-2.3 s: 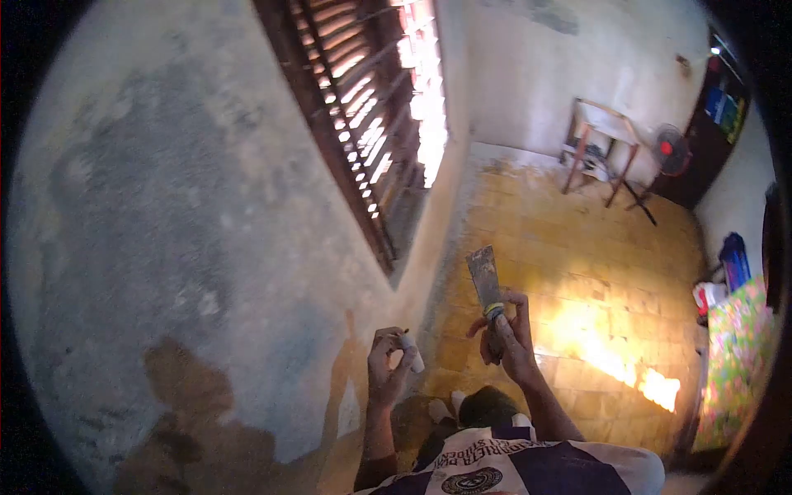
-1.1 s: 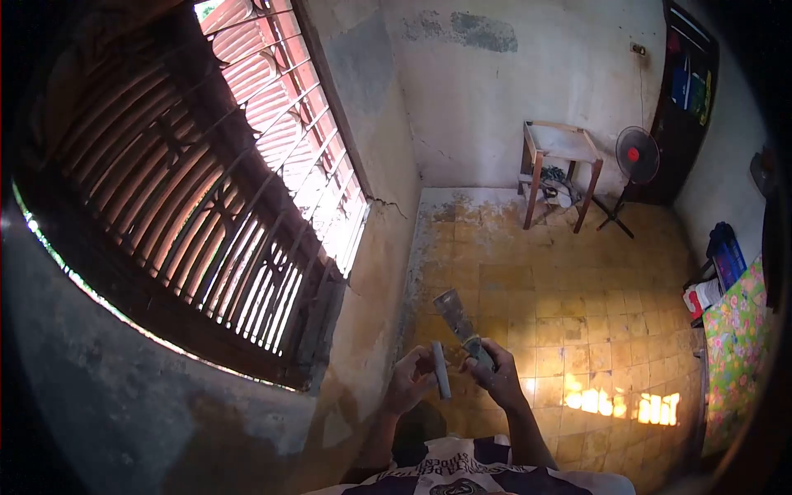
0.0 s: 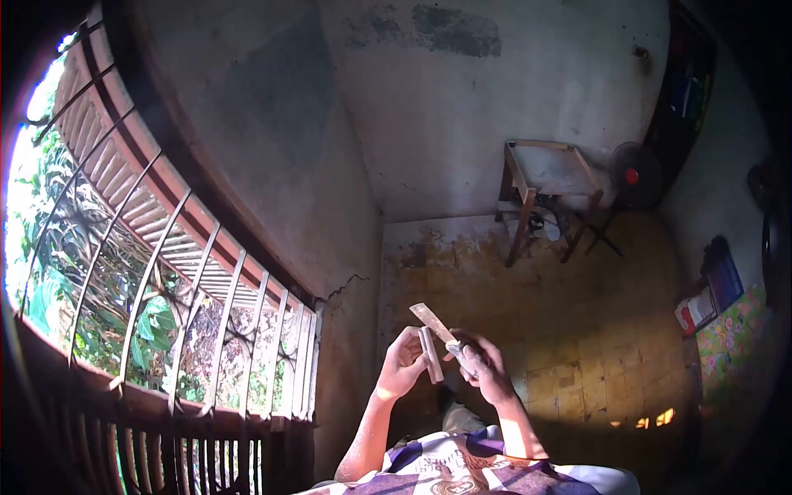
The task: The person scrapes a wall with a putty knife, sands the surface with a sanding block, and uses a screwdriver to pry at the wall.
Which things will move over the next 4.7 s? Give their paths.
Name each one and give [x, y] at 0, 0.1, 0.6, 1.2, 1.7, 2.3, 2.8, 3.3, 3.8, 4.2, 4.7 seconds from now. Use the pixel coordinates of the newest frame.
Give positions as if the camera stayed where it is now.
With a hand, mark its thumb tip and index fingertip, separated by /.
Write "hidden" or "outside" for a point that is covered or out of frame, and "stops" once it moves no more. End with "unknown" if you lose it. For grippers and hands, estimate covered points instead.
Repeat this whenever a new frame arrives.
metal putty knife: [447, 338] [450, 303] [451, 182] [433, 126] [427, 97] [420, 73] [390, 65] [366, 53] [362, 52] [357, 53] [360, 58]
rolled grey sandpaper: [431, 354] [428, 323] [408, 228] [398, 138] [395, 115] [402, 90] [387, 62] [363, 45] stops
left hand: [430, 358]/[429, 340] [428, 325]/[429, 311] [408, 227]/[404, 226] [398, 141]/[396, 135] [401, 115]/[397, 114] [408, 90]/[407, 90] [391, 58]/[392, 56] [366, 44]/[365, 42] [363, 39]/[362, 38] stops
right hand: [468, 348]/[455, 335] [473, 311]/[455, 307] [453, 199]/[445, 192] [432, 132]/[429, 134] [426, 105]/[425, 105] [426, 74]/[424, 79] [395, 66]/[394, 68] [367, 55]/[367, 57] [362, 49]/[361, 52] [360, 54]/[360, 54] [362, 65]/[364, 59]

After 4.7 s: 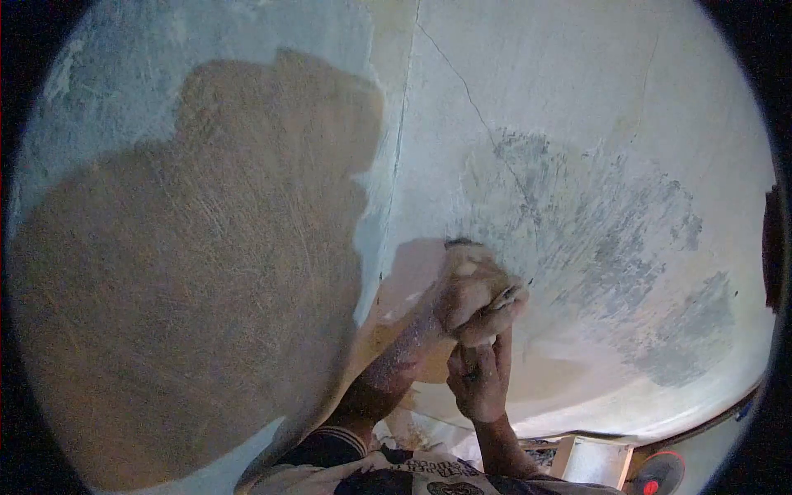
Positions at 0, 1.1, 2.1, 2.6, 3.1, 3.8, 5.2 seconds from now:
metal putty knife: [470, 351] [468, 240] [457, 227] hidden hidden [475, 186] [475, 196]
rolled grey sandpaper: [507, 297] [513, 294] [486, 275] [506, 251] [505, 249] [529, 228] [529, 239]
left hand: [515, 314]/[513, 295] [520, 306]/[523, 293] [510, 295]/[521, 272] [529, 267]/[538, 238] [532, 258]/[529, 248] [546, 246]/[515, 253] [557, 255]/[522, 259]
right hand: [461, 346]/[479, 317] [474, 332]/[479, 314] [465, 323]/[470, 297] [490, 298]/[484, 278] [447, 339]/[463, 309] [492, 303]/[488, 295] [489, 312]/[489, 296]

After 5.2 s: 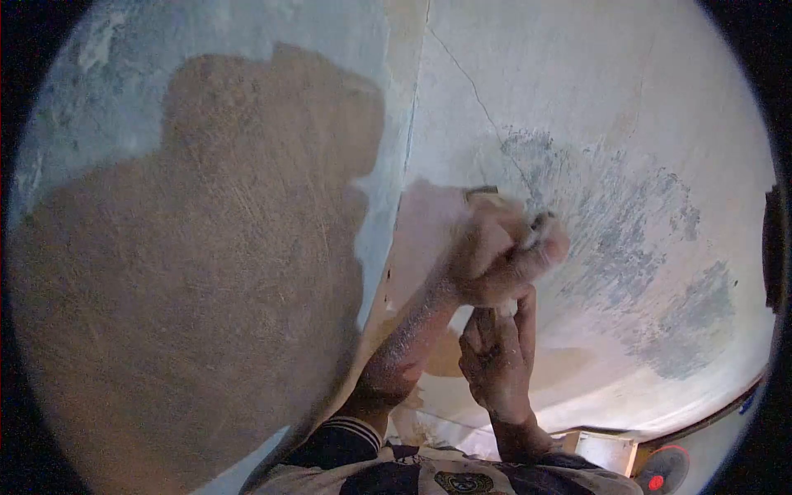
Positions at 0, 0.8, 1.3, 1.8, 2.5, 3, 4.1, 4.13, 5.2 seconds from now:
metal putty knife: [483, 192] [479, 190] [481, 190] [481, 179] [471, 190] [464, 197] [469, 202] [469, 207] [549, 362]
rolled grey sandpaper: [536, 231] [533, 230] [537, 230] [535, 216] [523, 234] [496, 238] [502, 244] [504, 249] [482, 378]
left hand: [563, 245]/[530, 251] [550, 240]/[523, 247] [564, 249]/[532, 246] [563, 235]/[547, 244] [539, 252]/[515, 256] [523, 246]/[510, 255] [529, 256]/[509, 259] [529, 253]/[510, 255] [490, 382]/[504, 364]
right hand: [498, 303]/[497, 289] [484, 302]/[490, 286] [491, 299]/[492, 284] [474, 312]/[490, 286] [479, 310]/[483, 298] [484, 302]/[483, 293] [487, 308]/[487, 301] [487, 305]/[487, 299] [551, 394]/[559, 368]

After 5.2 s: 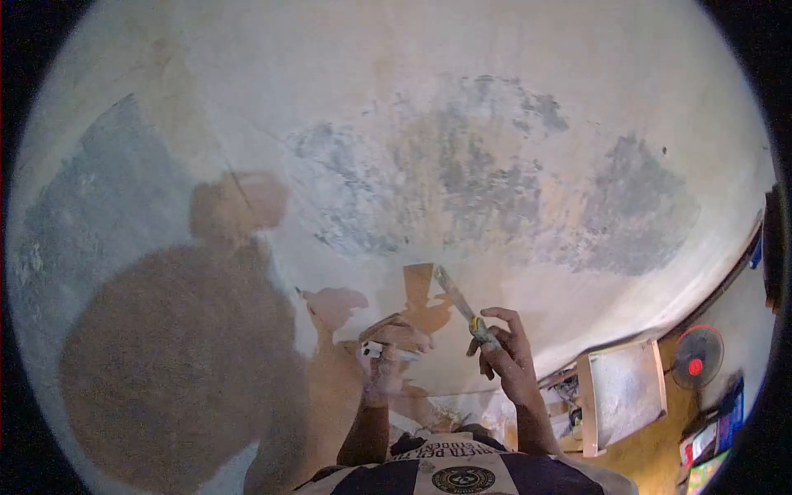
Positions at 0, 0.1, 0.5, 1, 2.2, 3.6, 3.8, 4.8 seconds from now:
metal putty knife: [469, 314] [483, 312] [525, 295] [572, 296] [702, 261] [700, 280] stops
rolled grey sandpaper: [389, 353] [390, 349] [409, 354] [439, 364] hidden [705, 260] stops
left hand: [392, 355]/[411, 332] [394, 351]/[411, 337] [425, 350]/[431, 354] [456, 360]/[457, 359] [706, 294]/[717, 283] [701, 261]/[696, 250] stops
right hand: [483, 344]/[485, 315] [491, 346]/[502, 316] [525, 330]/[529, 312] [568, 332]/[581, 304] [694, 290]/[697, 281] [697, 272]/[701, 273] stops

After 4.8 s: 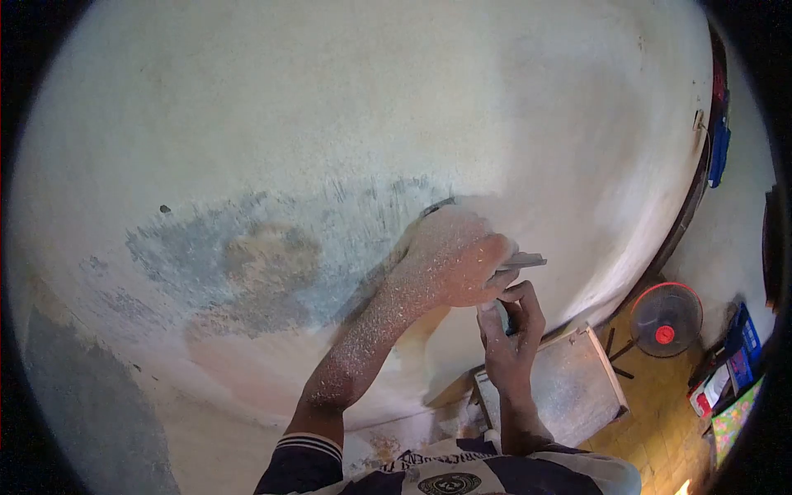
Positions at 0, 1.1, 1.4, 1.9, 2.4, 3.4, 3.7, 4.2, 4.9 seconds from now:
metal putty knife: [501, 311] [495, 285] [497, 293] [488, 316] [498, 307] [499, 320] [500, 318] [512, 300] [506, 302]
rolled grey sandpaper: [520, 261] [527, 230] [526, 239] [512, 271] [521, 259] [518, 275] [519, 275] [529, 255] [527, 254]
left hand: [502, 268]/[485, 245] [509, 247]/[492, 228] [501, 263]/[501, 237] [495, 284]/[482, 265] [504, 275]/[486, 256] [503, 288]/[492, 267] [506, 287]/[492, 265] [517, 277]/[496, 249] [519, 276]/[496, 253]
right hand: [483, 298]/[492, 296] [476, 280]/[486, 283] [482, 280]/[493, 285] [472, 307]/[486, 307] [481, 304]/[488, 302] [485, 311]/[500, 310] [488, 308]/[502, 308] [492, 293]/[507, 296] [490, 291]/[506, 295]

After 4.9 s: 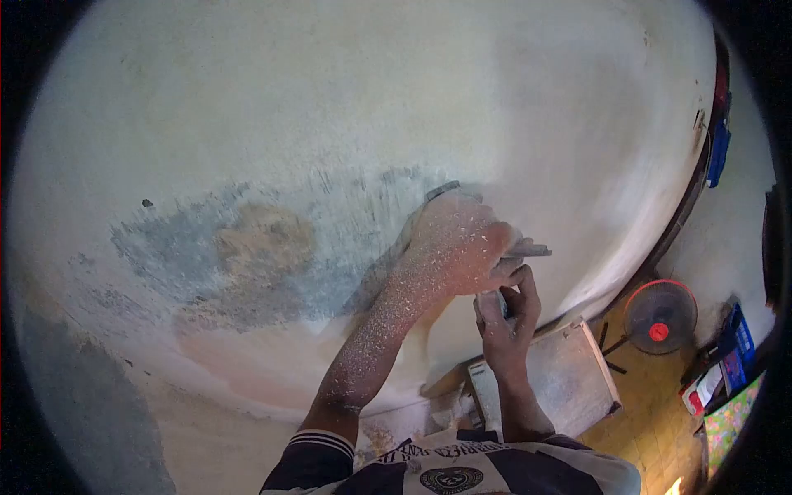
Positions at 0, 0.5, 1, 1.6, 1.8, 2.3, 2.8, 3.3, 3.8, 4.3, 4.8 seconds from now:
metal putty knife: [501, 299] [492, 314] [469, 336] [416, 410] [403, 422] [418, 431] [472, 394] [494, 335] [497, 328] [476, 341] [474, 341]
rolled grey sandpaper: [523, 250] [506, 266] [472, 311] [395, 396] [392, 401] [408, 418] [478, 384] [504, 313] [511, 302] [502, 307] [502, 304]
left hand: [515, 273]/[492, 248] [490, 277]/[483, 254] [473, 320]/[467, 306] [403, 395]/[398, 390] [396, 400]/[393, 394] [417, 416]/[418, 408] [474, 376]/[471, 370] [501, 306]/[495, 298] [501, 304]/[493, 289] [491, 317]/[485, 295] [492, 317]/[480, 297]
right hand: [484, 288]/[501, 292] [473, 304]/[483, 306] [453, 343]/[458, 330] [426, 407]/[427, 391] [403, 440]/[403, 420] [416, 445]/[426, 421] [467, 401]/[477, 379] [484, 338]/[493, 322] [494, 326]/[489, 327] [489, 328]/[483, 330] [487, 327]/[485, 333]

